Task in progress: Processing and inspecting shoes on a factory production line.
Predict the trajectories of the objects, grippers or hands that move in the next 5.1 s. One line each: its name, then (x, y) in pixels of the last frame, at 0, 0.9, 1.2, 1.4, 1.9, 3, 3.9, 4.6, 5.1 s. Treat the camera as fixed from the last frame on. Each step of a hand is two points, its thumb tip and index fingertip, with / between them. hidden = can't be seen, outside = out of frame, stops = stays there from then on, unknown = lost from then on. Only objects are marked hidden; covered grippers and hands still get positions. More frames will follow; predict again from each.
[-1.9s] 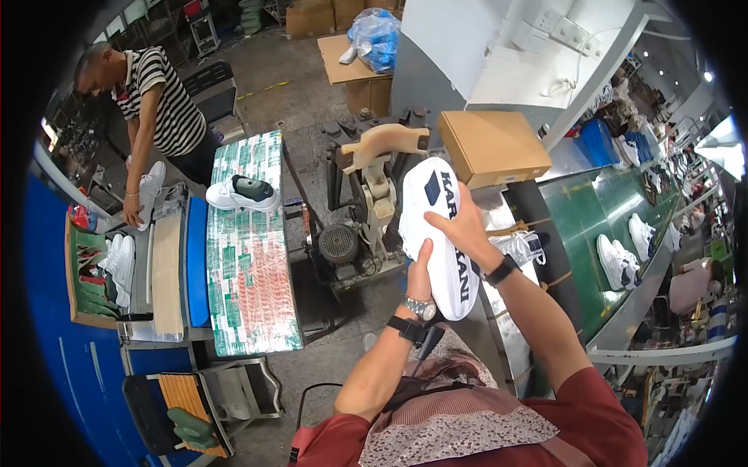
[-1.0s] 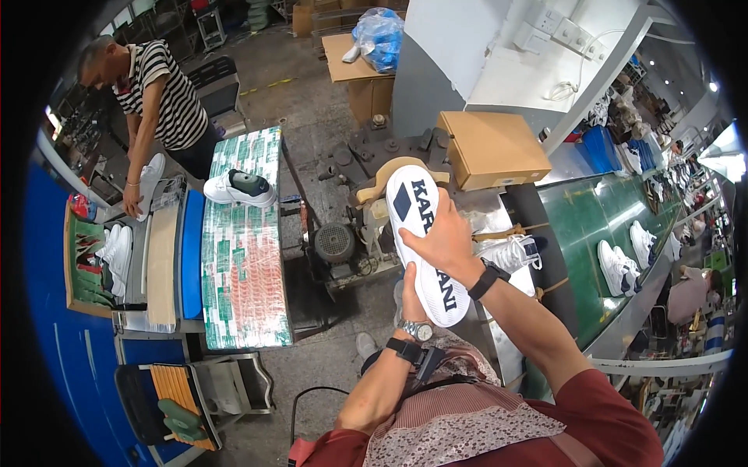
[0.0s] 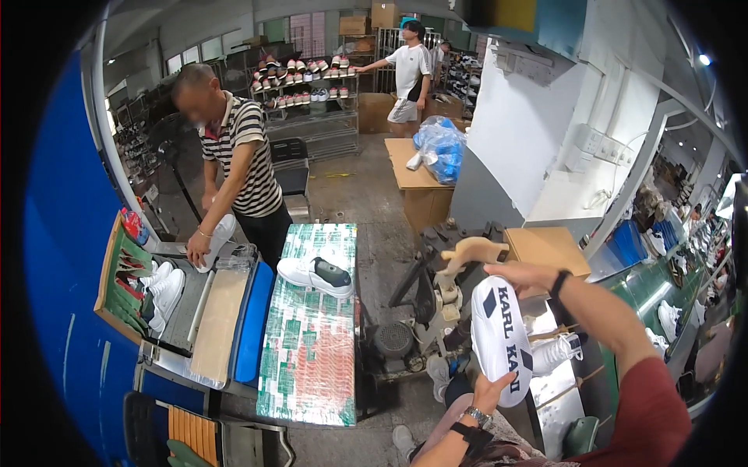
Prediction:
white sneaker with navy trim: (500, 339) (498, 337) (509, 332) (516, 327) (449, 431) (531, 324) (572, 318) (633, 359) (633, 359)
white sneaker with navy trim: (556, 351) (556, 351) (556, 351) (556, 351) (556, 351) (556, 351) (574, 355) (617, 368) (617, 368)
green plastic shoe last: hidden hidden hidden hidden (472, 341) (585, 442) (586, 427) (549, 439) outside
green plastic shoe last: (580, 437) (580, 437) (580, 437) (580, 437) (580, 437) (580, 437) (578, 419) (568, 450) outside
left hand: (513, 374)/(506, 363) (489, 373)/(462, 366) (492, 373)/(459, 358) (494, 377)/(460, 361) outside/(399, 444) (527, 347)/(535, 333) (579, 347)/(583, 340) (556, 421)/(553, 417) (541, 466)/(552, 460)
right hand: (489, 274)/(494, 290) (477, 283)/(465, 276) (496, 279)/(496, 279) (502, 280)/(508, 278) (487, 319)/(474, 322) (582, 444)/(594, 443) (564, 416)/(582, 401) (557, 436)/(561, 452) outside

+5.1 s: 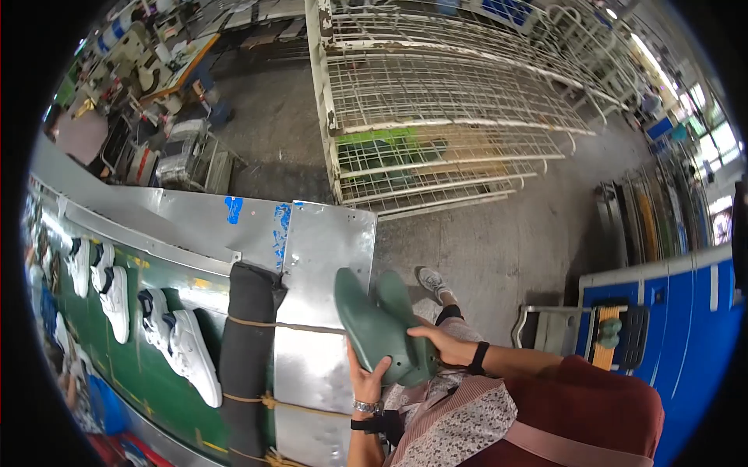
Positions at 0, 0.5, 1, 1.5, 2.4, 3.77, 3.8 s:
white sneaker with navy trim: (525, 466) (525, 466) (525, 466) (525, 466) (529, 465) outside outside
green plastic shoe last: (372, 329) (436, 274) (424, 238) hidden hidden hidden hidden
green plastic shoe last: (404, 318) (447, 218) hidden hidden hidden hidden hidden
green plastic shoe last: outside outside outside outside (520, 466) outside outside
left hand: (391, 360)/(352, 336) (450, 287)/(424, 285) (436, 250)/(414, 246) (485, 350)/(475, 360) (530, 454)/outside outside outside
right hand: (409, 331)/(405, 322) (446, 204)/(446, 212) (427, 236)/(424, 240) (420, 300)/(408, 300) outside outside outside

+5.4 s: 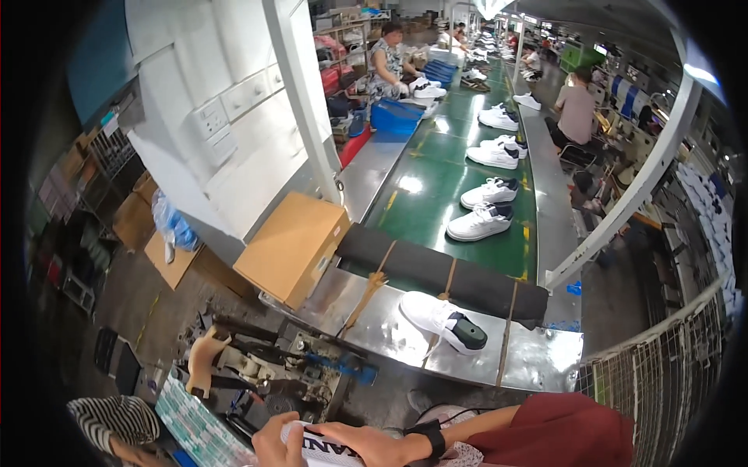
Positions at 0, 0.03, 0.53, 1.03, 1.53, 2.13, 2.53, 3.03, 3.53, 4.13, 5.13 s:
white sneaker with navy trim: (321, 448) (324, 446) (334, 447) (303, 391) (285, 390) (288, 401) (289, 402) (289, 396) (292, 393) (290, 390) (301, 377)
left hand: (309, 430)/(299, 418) (314, 429)/(301, 416) (292, 406)/(303, 413) (296, 397)/(296, 395) (283, 385)/(291, 374) (290, 413)/(298, 384) (292, 413)/(299, 385) (291, 409)/(298, 379) (296, 406)/(309, 377) (305, 425)/(310, 418) (311, 431)/(294, 423)
right hand: outside/(312, 429) outside/(313, 427) (350, 460)/(326, 412) (288, 386)/(277, 342) (254, 405)/(231, 360) (276, 412)/(244, 369) (276, 414)/(243, 372) (279, 412)/(260, 361) (267, 402)/(256, 352) (250, 374)/(240, 360) (247, 345)/(252, 326)

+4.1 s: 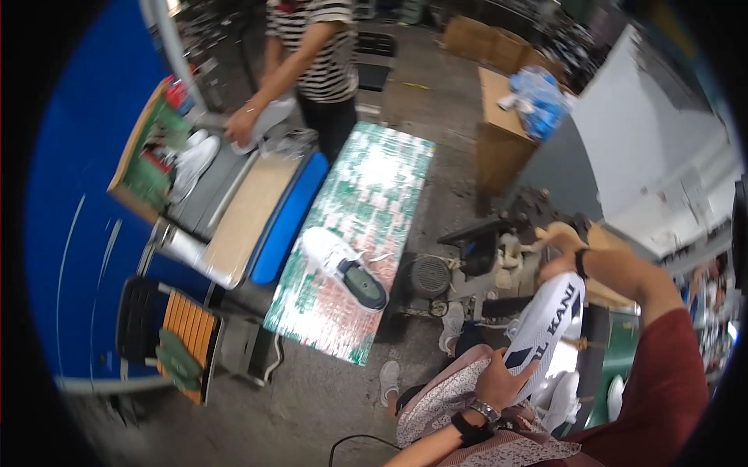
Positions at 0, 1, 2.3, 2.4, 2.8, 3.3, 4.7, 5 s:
white sneaker with navy trim: (563, 400) (563, 400) (563, 400) (563, 400) (565, 432) (548, 374) (535, 336) (532, 335)
white sneaker with navy trim: (545, 330) (547, 328) (568, 359) stops
green plastic shoe last: (560, 432) (560, 432) (560, 432) (560, 432) (572, 438) (559, 333) hidden hidden
left hand: (529, 361)/(515, 353) (525, 369)/(507, 340) (532, 378)/(551, 372) (529, 382)/(549, 374) (544, 430)/(577, 400) (545, 380)/(540, 366) (512, 349)/(529, 347) (520, 364)/(523, 356)
right hand: (540, 281)/(536, 258) (560, 270)/(567, 265) (539, 465)/outside (539, 452)/(560, 454) (565, 444)/(571, 436) (566, 376)/(593, 349) (540, 324)/(579, 303) (541, 323)/(578, 302)

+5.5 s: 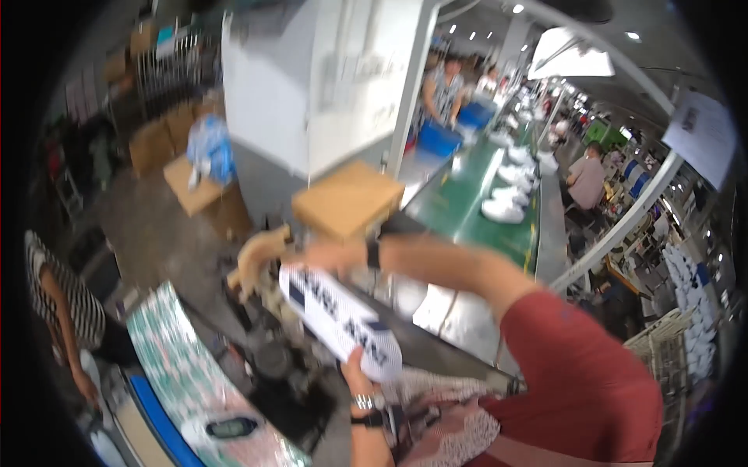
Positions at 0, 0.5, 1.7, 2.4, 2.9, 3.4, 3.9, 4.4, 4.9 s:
white sneaker with navy trim: (341, 321) (349, 325) (370, 358) (331, 346) (369, 274) (373, 291) (428, 248) (503, 225) (503, 225)
white sneaker with navy trim: (415, 278) (415, 278) (415, 278) (415, 278) (415, 278) (414, 289) (455, 270) (501, 246) (501, 246)
green plastic shoe last: (522, 322) (522, 322) (522, 322) (522, 322) (522, 322) (525, 322) (515, 333) (504, 339) (512, 371)
green plastic shoe last: hidden hidden (317, 307) (427, 297) (502, 337) (510, 329) (507, 343) (502, 356) (519, 399)
left hand: (357, 348)/(364, 339) (350, 357)/(336, 358) (381, 420)/(349, 417) (364, 360)/(335, 354) (383, 306)/(373, 287) (398, 283)/(405, 261) (458, 245)/(462, 244) (491, 317)/(485, 314) (505, 379)/(498, 379)
right hand: (298, 288)/(308, 277) (276, 303)/(292, 299) (326, 322)/(332, 319) (446, 333)/(436, 279) (490, 345)/(506, 322) (505, 337)/(513, 326) (498, 347)/(498, 338) (489, 342)/(497, 370) (507, 406)/(515, 411)

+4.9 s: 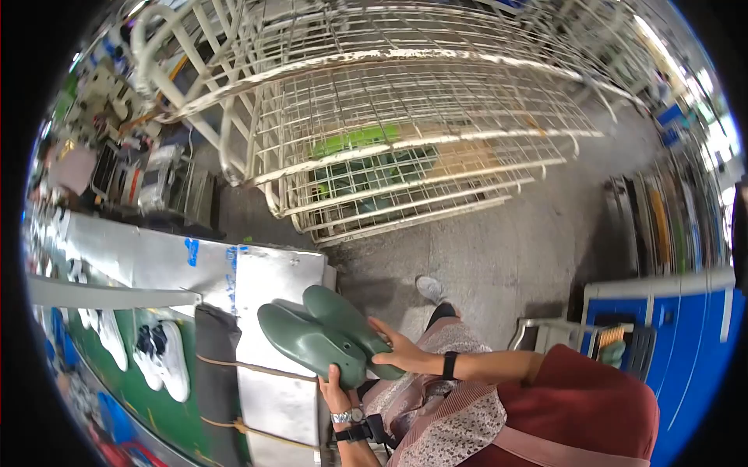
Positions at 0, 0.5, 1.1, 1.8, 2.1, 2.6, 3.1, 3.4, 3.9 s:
green plastic shoe last: (311, 344) (436, 292) (431, 258) hidden hidden hidden hidden hidden hidden
green plastic shoe last: (353, 329) (461, 218) hidden hidden hidden hidden hidden hidden hidden
left hand: (331, 366)/(328, 356) (448, 309)/(439, 310) (452, 319)/(424, 321) outside outside outside outside outside outside
right hand: (374, 363)/(369, 320) (456, 216)/(462, 208) (440, 242)/(436, 246) (419, 443)/(402, 445) outside outside (296, 462)/(285, 451) (272, 461)/(244, 464) outside

